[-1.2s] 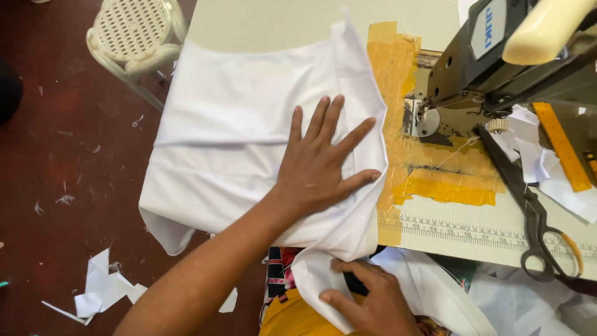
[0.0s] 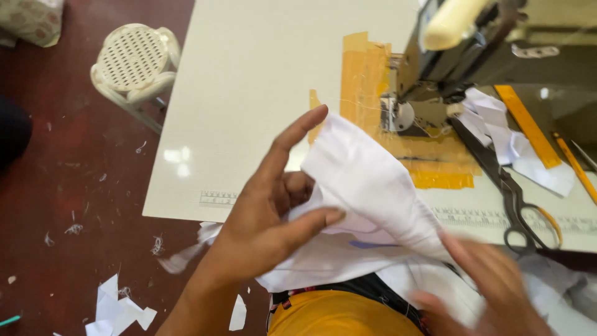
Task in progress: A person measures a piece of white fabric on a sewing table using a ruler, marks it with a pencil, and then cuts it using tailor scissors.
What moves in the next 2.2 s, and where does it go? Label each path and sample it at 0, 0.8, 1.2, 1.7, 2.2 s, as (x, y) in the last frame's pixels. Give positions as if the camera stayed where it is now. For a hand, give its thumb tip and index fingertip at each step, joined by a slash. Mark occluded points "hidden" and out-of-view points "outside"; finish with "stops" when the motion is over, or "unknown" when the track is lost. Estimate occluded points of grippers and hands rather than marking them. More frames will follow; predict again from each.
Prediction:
white fabric piece: (364, 210) (355, 228) (346, 228) (346, 227) (336, 215)
left hand: (340, 212)/(318, 113) (349, 233)/(345, 166) (332, 207)/(314, 211) (346, 229)/(330, 236) (345, 219)/(326, 227)
right hand: (383, 282)/(433, 221) (375, 224)/(377, 210) (359, 229)/(374, 207) (388, 229)/(382, 226) (355, 238)/(358, 227)

